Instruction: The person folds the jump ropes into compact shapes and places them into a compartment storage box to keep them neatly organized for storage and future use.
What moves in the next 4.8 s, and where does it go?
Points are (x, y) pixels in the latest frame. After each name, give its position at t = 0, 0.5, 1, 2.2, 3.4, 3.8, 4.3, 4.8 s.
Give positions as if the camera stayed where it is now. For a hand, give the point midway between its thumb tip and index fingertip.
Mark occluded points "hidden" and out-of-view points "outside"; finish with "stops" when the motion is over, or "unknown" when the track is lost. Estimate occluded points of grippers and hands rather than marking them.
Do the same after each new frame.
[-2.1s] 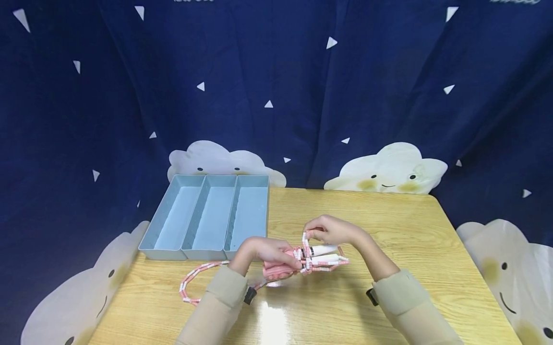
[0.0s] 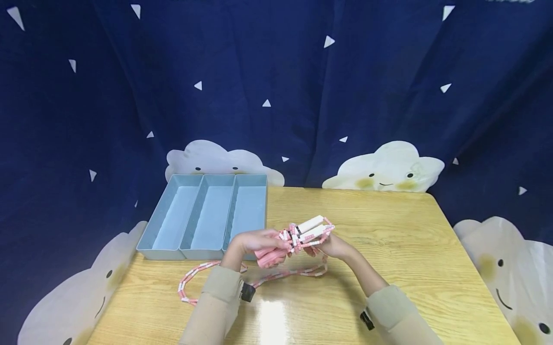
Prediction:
pink and white beaded jump rope: (296, 241) (287, 228) (286, 225) (282, 223) (281, 233) (279, 237) (281, 244) (285, 249)
left hand: (287, 253) (283, 241) (284, 236) (281, 235) (273, 246) (273, 251) (275, 255) (278, 260)

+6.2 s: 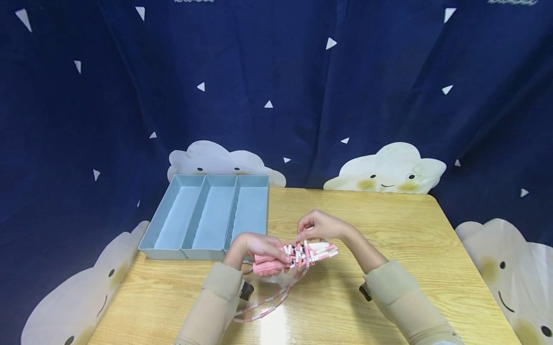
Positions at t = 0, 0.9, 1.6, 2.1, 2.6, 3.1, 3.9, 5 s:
pink and white beaded jump rope: (297, 256) (296, 254) (295, 248) (294, 243) (293, 237) (291, 232) (289, 224) (284, 215)
left hand: (288, 266) (286, 267) (287, 261) (286, 256) (286, 250) (287, 244) (287, 239) (284, 231)
right hand: (301, 240) (301, 238) (301, 229) (302, 228) unknown

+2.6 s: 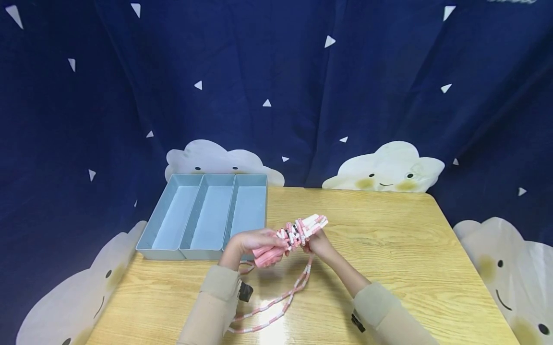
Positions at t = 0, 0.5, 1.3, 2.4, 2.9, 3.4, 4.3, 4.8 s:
pink and white beaded jump rope: (292, 237) (290, 231) (288, 224) (283, 215) (282, 212) (277, 208) (278, 211) (283, 218)
left hand: (285, 250) (285, 244) (286, 239) (283, 230) (282, 228) (280, 223) (280, 225) (283, 233)

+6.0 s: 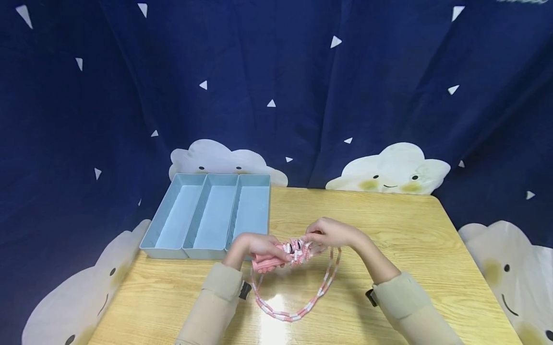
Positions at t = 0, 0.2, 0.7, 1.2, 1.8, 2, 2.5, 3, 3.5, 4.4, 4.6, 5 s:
pink and white beaded jump rope: (296, 252) (299, 255) (301, 257) (301, 257) (302, 257) (301, 257) (297, 249) (293, 238) (290, 228) (287, 222) stops
left hand: (285, 263) (289, 266) (292, 269) (291, 270) (291, 270) (290, 270) (287, 264) (286, 252) (286, 242) (286, 236) stops
right hand: (311, 242) (308, 240) (306, 240) (303, 240) (302, 238) (302, 237) (302, 234) (306, 237) stops

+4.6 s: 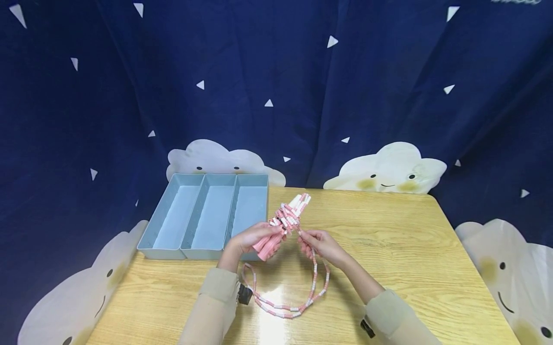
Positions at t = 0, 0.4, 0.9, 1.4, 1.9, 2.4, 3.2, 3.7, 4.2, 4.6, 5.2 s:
pink and white beaded jump rope: (285, 220) (285, 220) (285, 220) (281, 215) (283, 219) (286, 223) (289, 232) (290, 239) (292, 246) (294, 249) (295, 253)
left hand: (284, 235) (283, 234) (284, 234) (282, 231) (282, 233) (283, 238) (283, 247) (282, 253) (283, 258) (284, 262) (283, 265)
right hand: (302, 239) (303, 240) (306, 242) (308, 245) (311, 245) (311, 243) (319, 242) (317, 242) (315, 243) (311, 240) (307, 240)

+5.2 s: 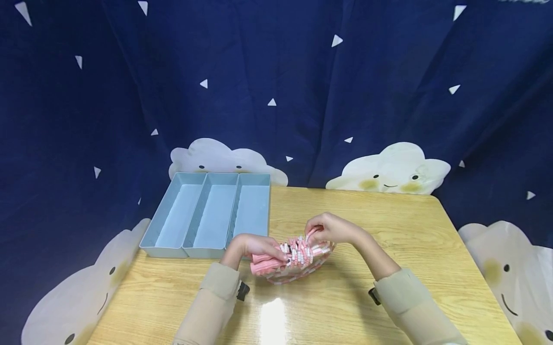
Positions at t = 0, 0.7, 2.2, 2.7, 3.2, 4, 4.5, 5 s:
pink and white beaded jump rope: (297, 253) (297, 254) (298, 244) (299, 240) (299, 230) (296, 222) (293, 216) (289, 210)
left hand: (285, 265) (284, 266) (287, 260) (286, 256) (292, 245) (292, 236) (290, 232) (288, 226)
right hand: (310, 240) (312, 242) (310, 228) unknown

